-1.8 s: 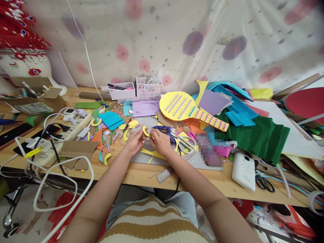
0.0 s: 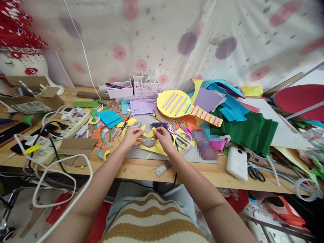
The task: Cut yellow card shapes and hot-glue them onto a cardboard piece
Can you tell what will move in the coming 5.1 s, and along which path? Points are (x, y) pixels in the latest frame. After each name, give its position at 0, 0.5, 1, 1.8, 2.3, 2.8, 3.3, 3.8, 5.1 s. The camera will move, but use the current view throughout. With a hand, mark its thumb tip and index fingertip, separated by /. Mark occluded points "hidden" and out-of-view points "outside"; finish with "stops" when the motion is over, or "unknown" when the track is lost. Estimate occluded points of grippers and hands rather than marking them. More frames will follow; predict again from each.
blue hot glue gun: (161, 126) (161, 126) (161, 126) (161, 126) (161, 126) (170, 119) (180, 112) (191, 105) (182, 113)
yellow card crescent: (148, 134) (149, 136) (146, 138) (142, 135) (145, 135) stops
curved cardboard piece with yellow face: (142, 128) (142, 128) (140, 130) (133, 128) (135, 131) (138, 132) (138, 132) (142, 130) (160, 125)
yellow card sheet with cutouts: (157, 148) (157, 148) (157, 148) (157, 148) (157, 148) (160, 136) (168, 128) (170, 116) (169, 126)
left hand: (145, 130)/(144, 132) (145, 131)/(145, 133) (143, 134)/(143, 134) (125, 128)/(125, 125) (131, 134)/(130, 129) (140, 131)/(141, 131) (135, 128)/(135, 128) (138, 130)/(139, 126) (156, 123)/(156, 121)
right hand: (153, 129)/(155, 132) (152, 130)/(155, 133) (150, 132)/(152, 136) (145, 130)/(149, 134) (165, 134)/(169, 138) (165, 122)/(167, 123) (177, 118)/(178, 115) (190, 108)/(187, 109) (183, 116)/(181, 119)

